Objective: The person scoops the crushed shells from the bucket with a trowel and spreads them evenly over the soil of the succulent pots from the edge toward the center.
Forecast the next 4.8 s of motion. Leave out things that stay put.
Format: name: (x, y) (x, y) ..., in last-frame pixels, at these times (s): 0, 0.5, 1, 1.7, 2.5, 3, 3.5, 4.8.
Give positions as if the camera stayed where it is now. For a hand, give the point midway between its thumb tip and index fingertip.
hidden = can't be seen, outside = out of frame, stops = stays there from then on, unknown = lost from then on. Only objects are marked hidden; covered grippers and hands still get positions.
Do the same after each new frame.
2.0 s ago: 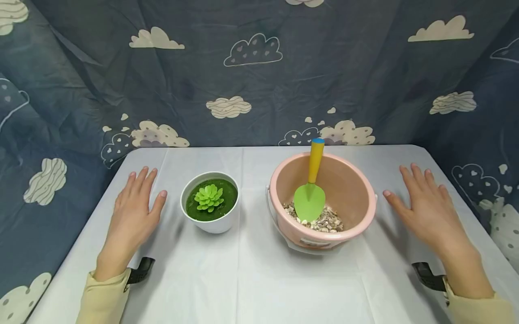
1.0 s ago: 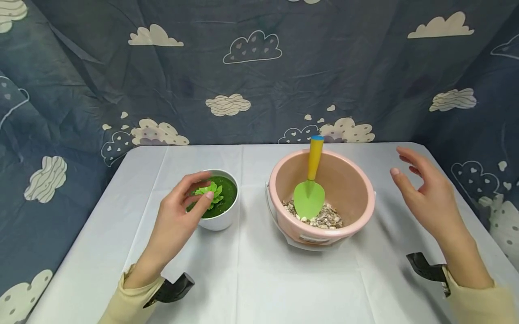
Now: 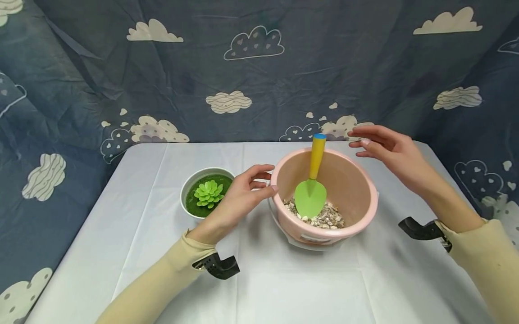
green trowel with yellow handle: (313, 179) (313, 179) (311, 179) (314, 182) (320, 172) (319, 176) (317, 187) (317, 190)
right hand: (361, 138) (340, 135) (322, 141) (321, 149) (331, 152) (331, 150) (324, 159) (321, 152)

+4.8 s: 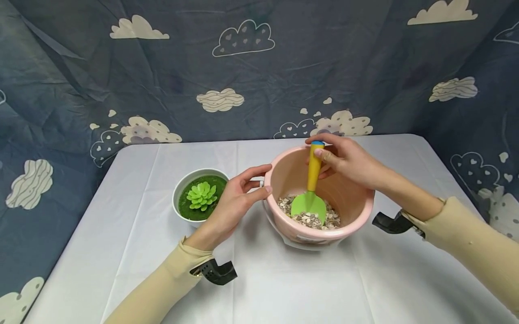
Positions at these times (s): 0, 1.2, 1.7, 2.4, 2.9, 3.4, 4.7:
green trowel with yellow handle: (311, 189) (320, 177) (320, 174) (329, 170) (336, 165) (336, 157) (267, 139)
left hand: (279, 178) (279, 178) (279, 178) (275, 175) (239, 170) (187, 172) (187, 186)
right hand: (315, 150) (333, 134) (341, 132) (361, 134) (373, 131) (377, 127) (308, 106)

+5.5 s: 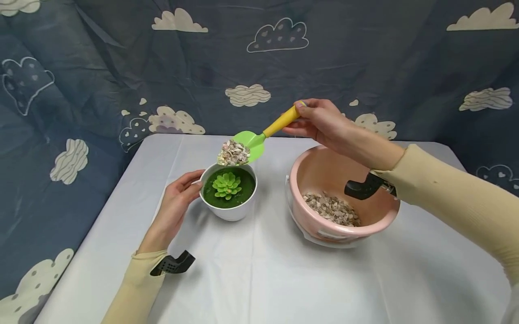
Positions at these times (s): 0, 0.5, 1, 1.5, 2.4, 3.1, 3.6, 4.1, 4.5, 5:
green trowel with yellow handle: (262, 137) (250, 140) (246, 147) (242, 153) stops
right hand: (300, 106) (284, 112) (274, 116) (269, 118) (266, 118) stops

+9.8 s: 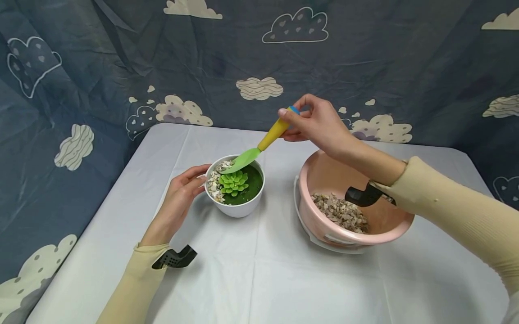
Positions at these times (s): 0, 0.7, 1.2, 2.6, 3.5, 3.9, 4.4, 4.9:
green trowel with yellow handle: (259, 149) (265, 149) (272, 137) (374, 130) (370, 159) (361, 170) (356, 178) (357, 187)
right hand: (292, 114) (301, 112) (312, 102) (439, 94) (400, 132) (383, 144) (373, 153) (373, 159)

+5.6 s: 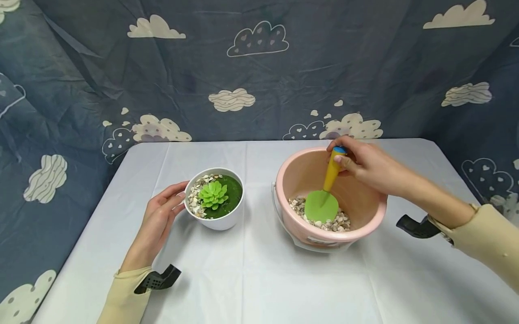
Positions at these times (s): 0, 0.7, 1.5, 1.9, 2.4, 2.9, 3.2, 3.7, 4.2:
green trowel with yellow handle: (326, 190) (323, 192) (322, 194) (321, 193) (328, 183) (332, 169) (336, 162) (330, 149) (305, 134)
right hand: (336, 159) (331, 160) (329, 160) (332, 156) (348, 142) (360, 133) (368, 128) (366, 119) (341, 106)

